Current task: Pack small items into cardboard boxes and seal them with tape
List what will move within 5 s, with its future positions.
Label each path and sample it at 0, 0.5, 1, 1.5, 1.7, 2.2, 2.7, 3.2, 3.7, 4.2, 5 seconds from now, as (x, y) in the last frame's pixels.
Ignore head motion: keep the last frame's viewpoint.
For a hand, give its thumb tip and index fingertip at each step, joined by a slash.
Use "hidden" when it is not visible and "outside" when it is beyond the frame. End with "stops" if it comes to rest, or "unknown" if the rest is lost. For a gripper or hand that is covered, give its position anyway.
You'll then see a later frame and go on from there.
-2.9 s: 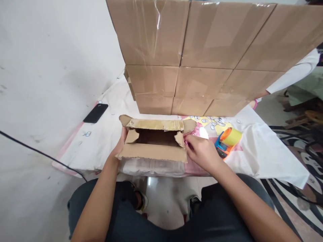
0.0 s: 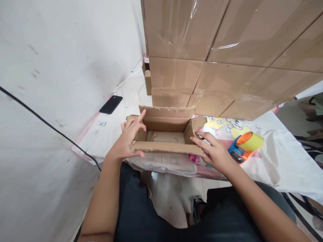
pink and blue wet wipes pack: (203, 145) (203, 145) (203, 145) (203, 145) (203, 145) (203, 145) (222, 149) (235, 161) (248, 177) (255, 185) (226, 163)
left hand: (144, 154)/(146, 133) (155, 146)/(153, 122) (151, 142)/(152, 129) (159, 141)/(153, 123) (159, 142)/(153, 122) (160, 143)/(152, 125) (200, 173)/(190, 164) (198, 154)/(192, 156) (203, 165)/(194, 160) (206, 165)/(197, 160) (191, 159)/(185, 157)
right hand: (202, 147)/(190, 140) (202, 147)/(190, 140) (202, 146)/(191, 140) (202, 145)/(191, 138) (202, 146)/(191, 138) (217, 133)/(212, 124) (212, 130)/(210, 135) (216, 135)/(225, 140) (226, 140)/(225, 134) (245, 136)/(242, 136) (234, 128)/(232, 130)

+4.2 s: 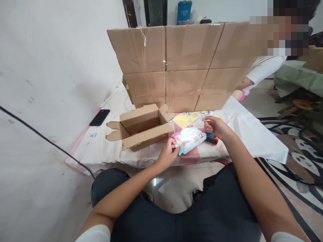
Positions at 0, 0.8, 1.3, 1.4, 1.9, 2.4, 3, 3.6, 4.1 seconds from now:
pink and blue wet wipes pack: (190, 140) (187, 141) (187, 140) (187, 140) (187, 140) (188, 139) (204, 134) (141, 113) (143, 124)
left hand: (182, 147)/(175, 146) (172, 148)/(168, 147) (170, 147)/(169, 145) (171, 147)/(169, 144) (170, 146)/(170, 142) (171, 146)/(171, 142) (183, 149)/(179, 146) (124, 123)/(123, 119) (125, 131)/(129, 129)
right hand: (205, 119)/(205, 120) (200, 115)/(200, 117) (197, 130)/(198, 130) (198, 130)/(197, 129) (200, 141)/(201, 141) (197, 135)/(200, 137) (220, 118)/(215, 120) (158, 105)/(162, 110) (161, 118)/(161, 118)

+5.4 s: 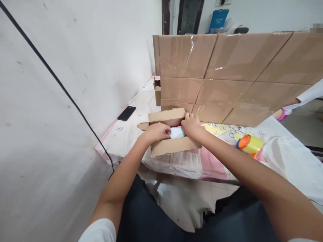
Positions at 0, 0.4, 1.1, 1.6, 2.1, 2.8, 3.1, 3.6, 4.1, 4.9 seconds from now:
small cardboard box: (173, 139) (173, 139) (173, 139) (175, 134) (173, 135) (173, 139) (173, 139) (173, 138) (173, 138) (189, 137)
pink and blue wet wipes pack: (176, 132) (178, 132) (182, 130) (182, 132) (181, 134) (180, 134) (177, 135) (177, 135) (176, 136) (187, 134)
left hand: (170, 137)/(171, 134) (174, 136)/(178, 130) (174, 134)/(176, 131) (178, 135)/(177, 132) (177, 140)/(178, 130) (172, 141)/(175, 132) (171, 142)/(174, 134) (172, 142)/(175, 133) (171, 141)/(176, 135) (153, 130)/(150, 123)
right hand: (186, 125)/(183, 124) (183, 125)/(182, 124) (222, 131)/(218, 131) (199, 142)/(195, 132) unknown

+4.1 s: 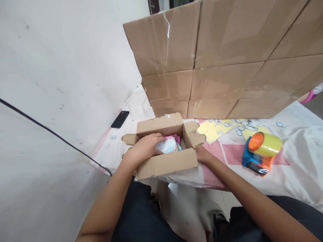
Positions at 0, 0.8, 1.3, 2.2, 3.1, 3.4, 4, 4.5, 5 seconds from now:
small cardboard box: (164, 149) (181, 146) (180, 149) (179, 141) (180, 143) (180, 147) (182, 147) stops
pink and blue wet wipes pack: (168, 145) (177, 145) (177, 145) (177, 145) (177, 145) hidden hidden hidden hidden
left hand: (163, 151)/(168, 142) (136, 145)/(134, 135) unknown
right hand: (181, 157)/(181, 149) (197, 162)/(197, 150) (201, 158)/(199, 135) (202, 159)/(205, 133) (202, 158)/(207, 130) (204, 158)/(210, 127) (199, 157)/(198, 140) (213, 159)/(216, 128) (262, 141)/(289, 130)

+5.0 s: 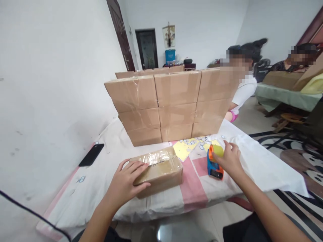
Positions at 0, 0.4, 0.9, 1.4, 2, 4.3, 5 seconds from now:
small cardboard box: (156, 171) (157, 168) (156, 165) (155, 164) (149, 167) stops
blue and orange tape dispenser with yellow roll: (216, 161) (214, 161) (213, 159) (214, 159) (205, 163) hidden (210, 166)
left hand: (148, 181)/(149, 166) (150, 176)/(151, 162) (151, 175)/(152, 162) (152, 176)/(152, 162) (162, 200)/(169, 193) (199, 222)/(203, 231) (201, 228)/(206, 237)
right hand: (212, 150)/(223, 140) (209, 159)/(217, 143) (209, 159)/(216, 143) (217, 166)/(213, 145) (204, 161)/(204, 161) unknown

